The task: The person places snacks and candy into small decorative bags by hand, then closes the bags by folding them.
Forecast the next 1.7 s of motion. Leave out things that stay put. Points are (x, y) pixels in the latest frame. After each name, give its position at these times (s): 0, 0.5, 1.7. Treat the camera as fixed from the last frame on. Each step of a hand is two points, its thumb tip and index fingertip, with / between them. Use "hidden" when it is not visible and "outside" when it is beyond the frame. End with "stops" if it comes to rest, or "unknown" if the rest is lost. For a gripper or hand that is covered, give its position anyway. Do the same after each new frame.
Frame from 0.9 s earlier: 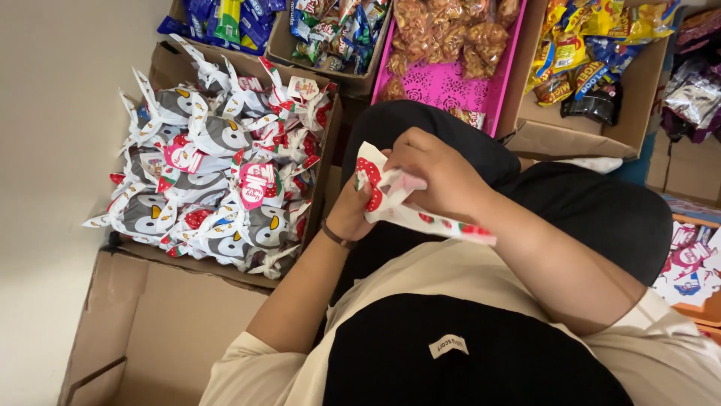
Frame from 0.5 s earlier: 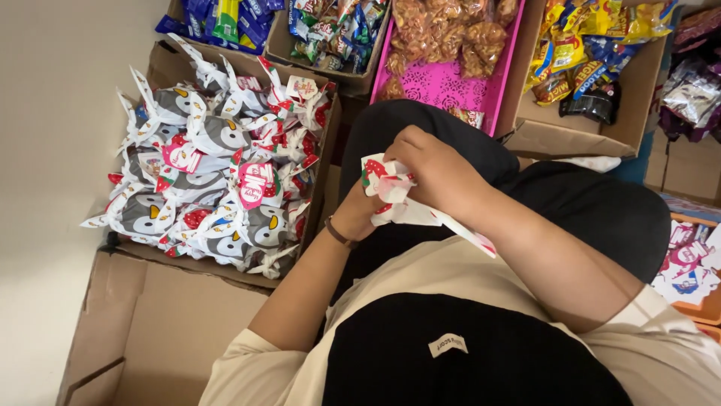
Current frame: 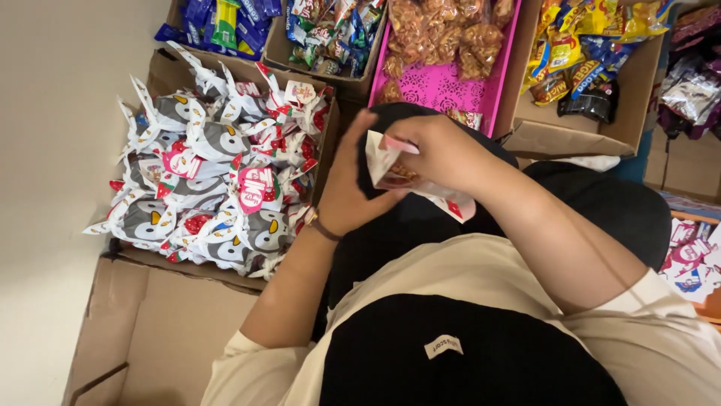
white strawberry-print treat bag: (401, 175) (383, 168) (346, 130)
left hand: (408, 194)/(366, 112) (376, 156)/(381, 140) (334, 116)/(326, 103)
right hand: (405, 162)/(392, 147) (427, 211)/(405, 185) (385, 155)/(372, 141)

